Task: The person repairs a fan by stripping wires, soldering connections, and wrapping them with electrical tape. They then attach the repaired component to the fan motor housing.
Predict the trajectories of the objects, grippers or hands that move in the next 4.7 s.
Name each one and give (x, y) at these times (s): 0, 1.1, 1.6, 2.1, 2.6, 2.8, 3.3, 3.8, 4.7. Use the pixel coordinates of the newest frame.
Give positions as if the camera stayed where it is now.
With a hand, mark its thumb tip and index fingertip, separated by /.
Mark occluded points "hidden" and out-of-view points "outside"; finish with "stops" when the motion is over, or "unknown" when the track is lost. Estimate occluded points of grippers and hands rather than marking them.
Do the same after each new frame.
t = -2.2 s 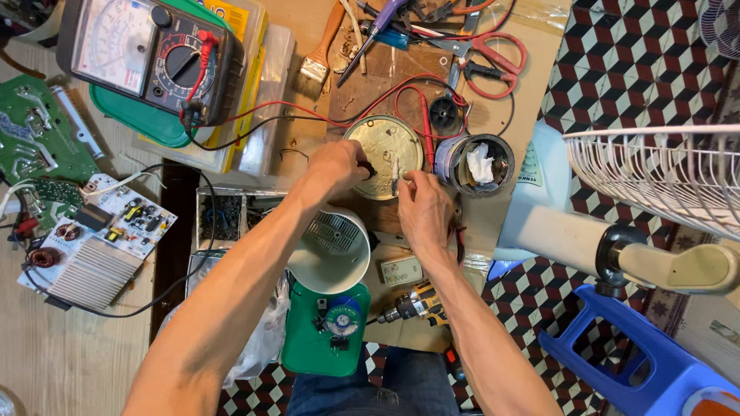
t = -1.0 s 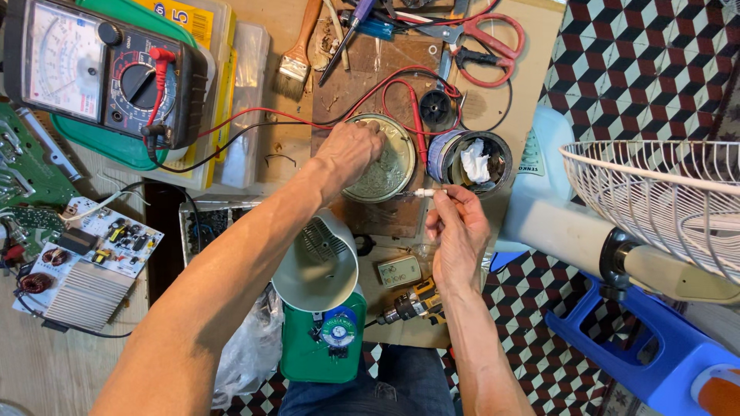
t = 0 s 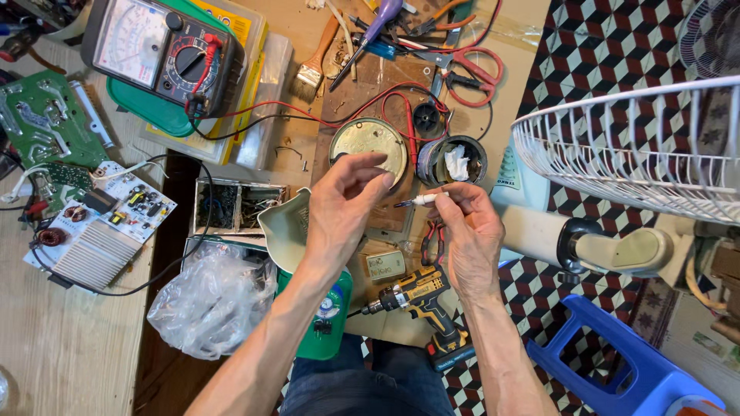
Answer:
small metal shaft with white plastic sleeve: (423, 200) (425, 230) (426, 231) (420, 231) (414, 233) (412, 234) (413, 237) stops
left hand: (388, 180)/(381, 160) (377, 238)/(369, 230) (360, 214)/(354, 207) (400, 247)/(403, 242) (405, 240)/(407, 236) (404, 244)/(403, 241) (405, 247)/(400, 238) (402, 249)/(399, 236) (390, 268)/(399, 231)
right hand: (444, 199)/(446, 189) (446, 233)/(448, 230) (446, 233)/(448, 230) (439, 232)/(442, 229) (431, 242)/(437, 235) (424, 242)/(432, 235) (424, 243)/(431, 237) stops

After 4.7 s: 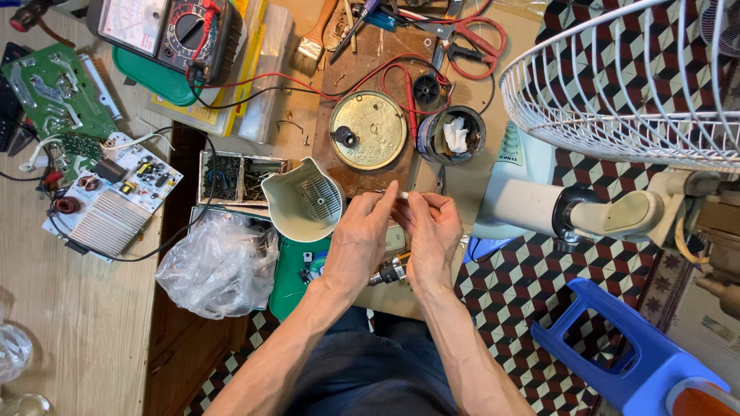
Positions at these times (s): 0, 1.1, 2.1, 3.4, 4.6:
small metal shaft with white plastic sleeve: (402, 195) (389, 197) (381, 206) (380, 218) (393, 209)
left hand: (383, 221)/(390, 182) (371, 206)/(365, 191) (368, 212)/(360, 196) (372, 225)/(357, 206) (390, 227)/(386, 201)
right hand: (416, 195)/(420, 196) (393, 210)/(403, 206) (379, 221)/(391, 209) (383, 225)/(384, 213) (408, 213)/(415, 198)

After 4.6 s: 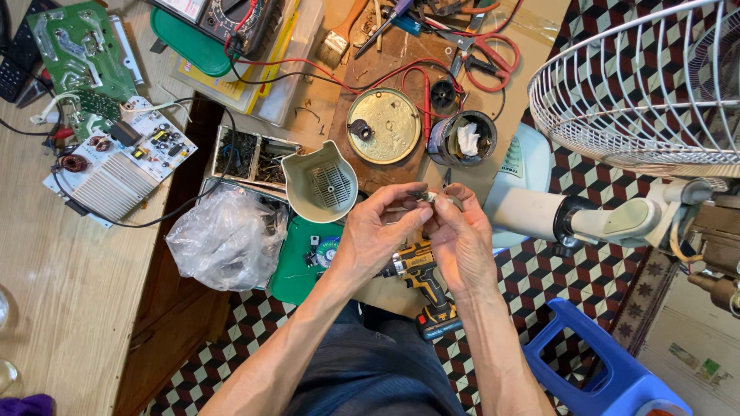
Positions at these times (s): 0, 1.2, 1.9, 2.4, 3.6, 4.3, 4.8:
small metal shaft with white plastic sleeve: (429, 196) (423, 196) (416, 193) (412, 199) (410, 206) stops
left hand: (426, 214)/(423, 188) (416, 203)/(421, 187) (410, 206)/(412, 183) (410, 211)/(409, 187) (409, 217)/(407, 193) (405, 219)/(407, 196) (407, 219)/(406, 199)
right hand: (444, 202)/(450, 188) (434, 204)/(437, 191) (432, 194)/(433, 179) (428, 190)/(429, 184) (424, 198)/(425, 184) stops

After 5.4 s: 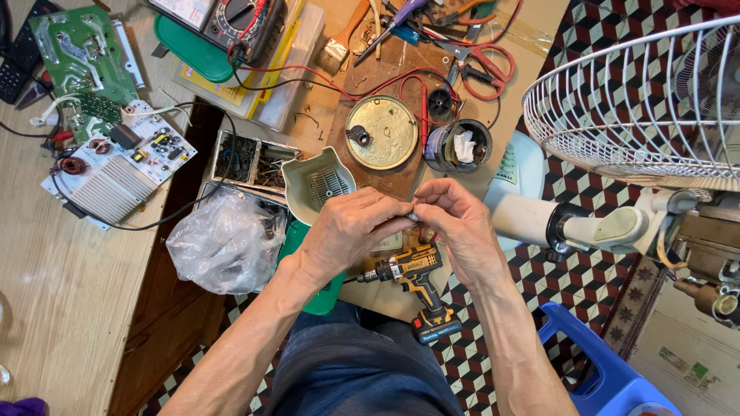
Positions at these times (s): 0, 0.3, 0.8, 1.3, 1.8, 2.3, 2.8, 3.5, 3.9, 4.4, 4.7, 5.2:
small metal shaft with white plastic sleeve: (413, 215) (412, 203) (418, 182) (422, 172) (433, 172) (428, 174) (431, 170) (432, 169) (428, 165) (421, 167) stops
left hand: (409, 226)/(407, 207) (410, 216)/(408, 196) (413, 194)/(418, 173) (423, 187)/(433, 162) (429, 185)/(433, 161) (424, 185)/(428, 164) (425, 181)/(428, 160) (423, 182)/(436, 153) (422, 178)/(433, 152) (420, 177)/(420, 156) (419, 176)/(417, 154) (417, 179)/(414, 160)
right hand: (420, 207)/(420, 195) (425, 197)/(426, 187) (429, 181)/(428, 165) (432, 172)/(439, 150) (449, 165)/(467, 152) (445, 165)/(454, 147) (445, 163)/(459, 141) (445, 161)/(458, 141) (444, 160)/(452, 143) (440, 160)/(445, 147) stops

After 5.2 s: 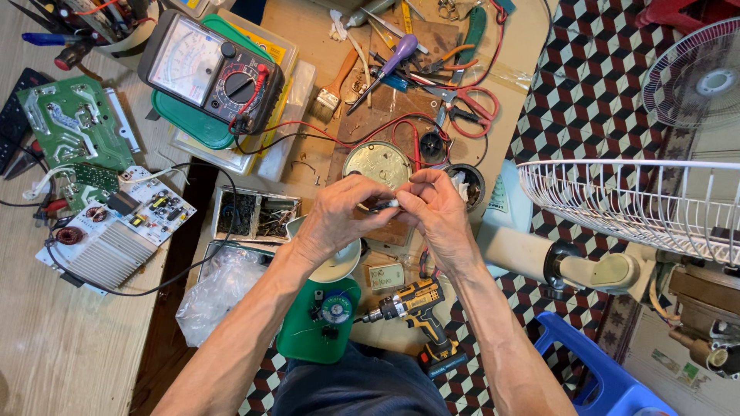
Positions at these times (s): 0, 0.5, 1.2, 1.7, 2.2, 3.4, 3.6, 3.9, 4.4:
small metal shaft with white plastic sleeve: (391, 203) (393, 196) (529, 296) outside outside outside outside outside (343, 4)
left hand: (391, 212)/(386, 195) (392, 207)/(388, 190) (505, 286)/(503, 269) outside outside outside outside outside (348, 16)/(346, 25)
right hand: (405, 195)/(413, 179) (406, 189)/(414, 175) (518, 263)/(517, 250) outside outside outside outside outside (333, 19)/(330, 27)

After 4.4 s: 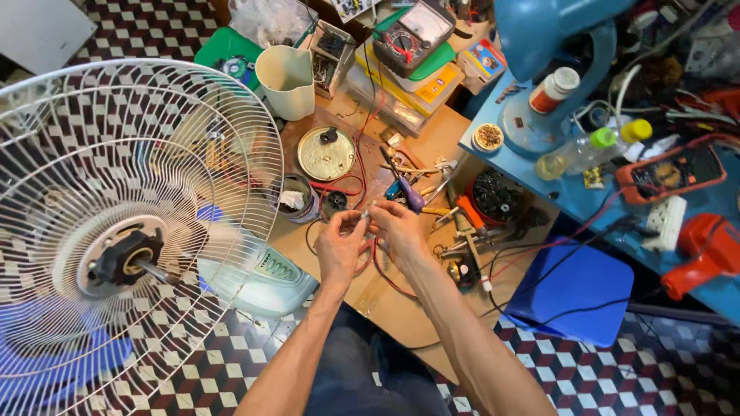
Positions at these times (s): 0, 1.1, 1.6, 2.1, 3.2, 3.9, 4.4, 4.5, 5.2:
small metal shaft with white plastic sleeve: (365, 214) (341, 163) (338, 160) (339, 162) (353, 157) stops
orange-handled cutting pliers: (404, 262) (404, 262) (404, 262) (404, 262) hidden (490, 215) (485, 216) (481, 220) (497, 218)
left hand: (365, 220)/(364, 218) (340, 172)/(335, 162) (338, 171)/(335, 166) (339, 172)/(334, 165) (401, 198)/(403, 199) (482, 176)/(483, 173) (486, 170)/(485, 167) (489, 175)/(489, 172) (500, 183)/(500, 180)
right hand: (376, 209)/(374, 206) (347, 161)/(347, 164) (345, 163)/(344, 168) (355, 167)/(355, 174) (406, 246)/(423, 229) (498, 214)/(486, 208) (492, 216)/(492, 228) (483, 222)/(487, 237) (503, 213)/(500, 203)

